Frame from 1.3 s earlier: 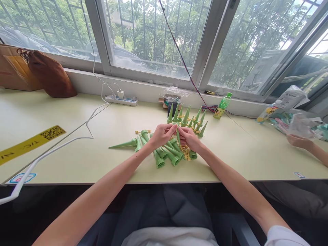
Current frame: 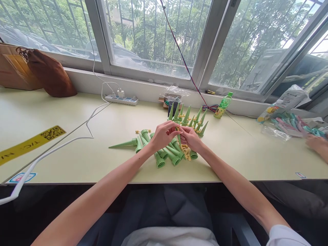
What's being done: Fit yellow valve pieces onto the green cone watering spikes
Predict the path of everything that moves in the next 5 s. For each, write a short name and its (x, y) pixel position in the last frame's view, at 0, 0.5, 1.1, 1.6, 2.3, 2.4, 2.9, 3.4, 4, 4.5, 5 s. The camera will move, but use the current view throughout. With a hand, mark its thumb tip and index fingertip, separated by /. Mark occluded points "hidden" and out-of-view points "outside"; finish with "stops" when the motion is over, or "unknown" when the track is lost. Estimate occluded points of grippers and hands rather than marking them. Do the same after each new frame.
green cone watering spike: (179, 136) (179, 135) (178, 136) (178, 135) (178, 133) (178, 133) (179, 133) (180, 132) (180, 131) (181, 127) (179, 127)
left hand: (181, 131)/(181, 129) (182, 134)/(183, 127) (179, 133)/(183, 129) (178, 133)/(183, 129) (180, 135)/(184, 127) (180, 135)/(184, 127) (177, 126)/(176, 125) (175, 122)/(173, 125) (177, 124)/(174, 126) (176, 123)/(171, 129) (178, 133)/(179, 126)
right hand: (180, 127)/(181, 134) (180, 126)/(182, 134) (180, 128)/(182, 135) (180, 128)/(182, 135) (180, 127)/(179, 134) (180, 126)/(179, 134) (182, 124)/(184, 132) (181, 125)/(182, 131) (180, 125)/(182, 133) (179, 128)/(178, 125) (179, 126)/(180, 130)

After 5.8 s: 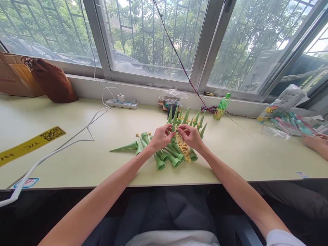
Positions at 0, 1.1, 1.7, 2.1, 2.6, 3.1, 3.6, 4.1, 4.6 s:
left hand: (175, 132)/(175, 130) (172, 129)/(170, 132) (173, 130)/(171, 131) (172, 130)/(171, 130) (172, 130)/(170, 132) (173, 131)/(170, 135) (173, 131)/(172, 133) (173, 129)/(172, 131) (173, 129)/(173, 130)
right hand: (178, 130)/(177, 131) (179, 139)/(176, 140) (179, 133)/(175, 135) (179, 131)/(176, 134) (176, 134)/(178, 138) (176, 134)/(179, 136) (178, 131)/(177, 132) (178, 131)/(177, 133) (176, 134)/(176, 133)

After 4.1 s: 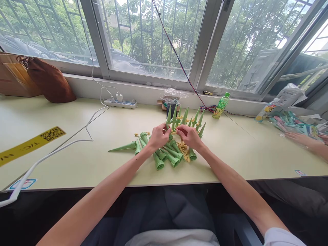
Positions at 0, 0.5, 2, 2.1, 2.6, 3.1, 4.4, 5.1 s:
right hand: (177, 130)/(176, 133) (175, 134)/(175, 133) (174, 132)/(175, 135) (174, 134)/(175, 132) (173, 134)/(175, 133) (173, 134)/(175, 133) (173, 135)/(175, 136) (174, 134)/(177, 139)

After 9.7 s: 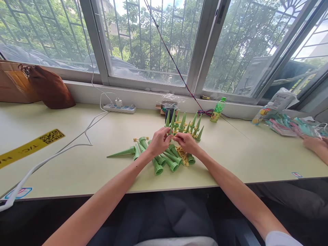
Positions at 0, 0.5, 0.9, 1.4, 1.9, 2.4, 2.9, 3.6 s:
green cone watering spike: (170, 131) (166, 127) (168, 125) (168, 120) (165, 105) (164, 106) (158, 119) (173, 132)
left hand: (172, 135)/(172, 135) (170, 133)/(170, 133) (173, 136)/(171, 131) (170, 131)/(167, 127) (172, 138)/(175, 137) (173, 139)/(176, 138) (172, 147)/(176, 148) (172, 149)/(173, 152)
right hand: (174, 138)/(177, 143) (180, 129)/(178, 137) (171, 133)/(171, 131) (177, 111)/(179, 117) (166, 94)/(172, 99) (167, 95)/(173, 101) (163, 113)/(168, 118) (174, 128)/(176, 132)

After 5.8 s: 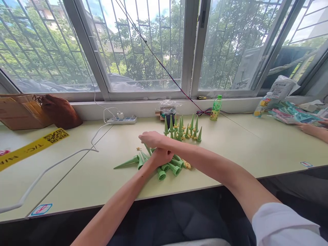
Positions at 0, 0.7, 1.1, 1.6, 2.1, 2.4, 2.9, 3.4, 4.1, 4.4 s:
green cone watering spike: (148, 148) (170, 145) (169, 139) (165, 134) (164, 133) (166, 133) stops
yellow valve piece: hidden hidden hidden hidden hidden hidden hidden (180, 149) (179, 137) (178, 138)
right hand: (145, 144)/(146, 145) (177, 134)/(178, 139) (176, 137)/(179, 146) (178, 142)/(179, 145) (179, 152)/(177, 149) (178, 151)/(177, 149) (178, 149)/(177, 150) (179, 149)/(179, 150) (178, 136)/(177, 134) (177, 137)/(179, 136)

